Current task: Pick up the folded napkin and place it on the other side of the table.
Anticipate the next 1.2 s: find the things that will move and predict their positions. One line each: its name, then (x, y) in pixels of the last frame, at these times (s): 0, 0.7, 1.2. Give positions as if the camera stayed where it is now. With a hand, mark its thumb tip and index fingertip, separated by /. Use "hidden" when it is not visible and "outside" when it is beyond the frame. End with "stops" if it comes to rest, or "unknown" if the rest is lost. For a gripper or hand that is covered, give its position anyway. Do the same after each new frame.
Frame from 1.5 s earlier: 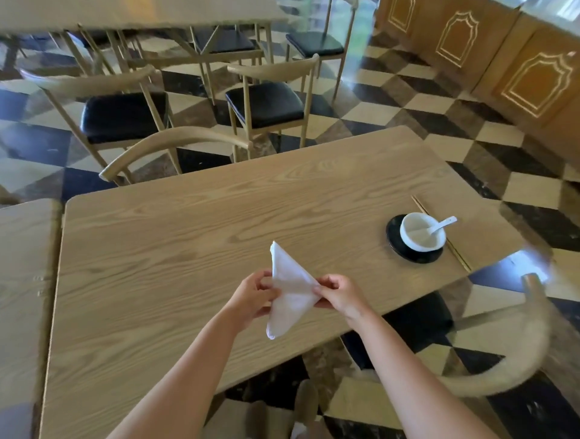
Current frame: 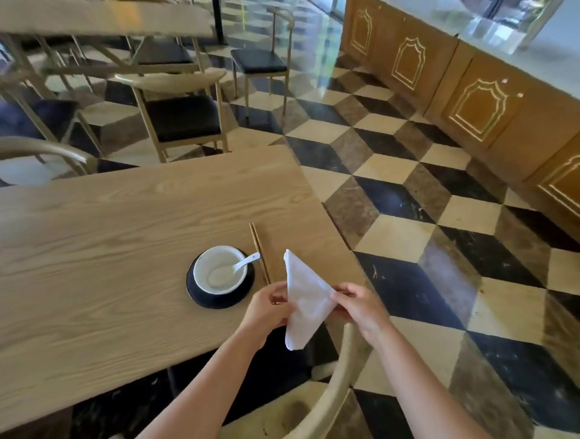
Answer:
white folded napkin: (306, 299) (303, 266) (304, 267)
left hand: (292, 309)/(294, 286) (298, 271)/(289, 256) (309, 290)/(296, 244)
right hand: (330, 295)/(328, 290) (319, 258)/(315, 256) (314, 277)/(306, 250)

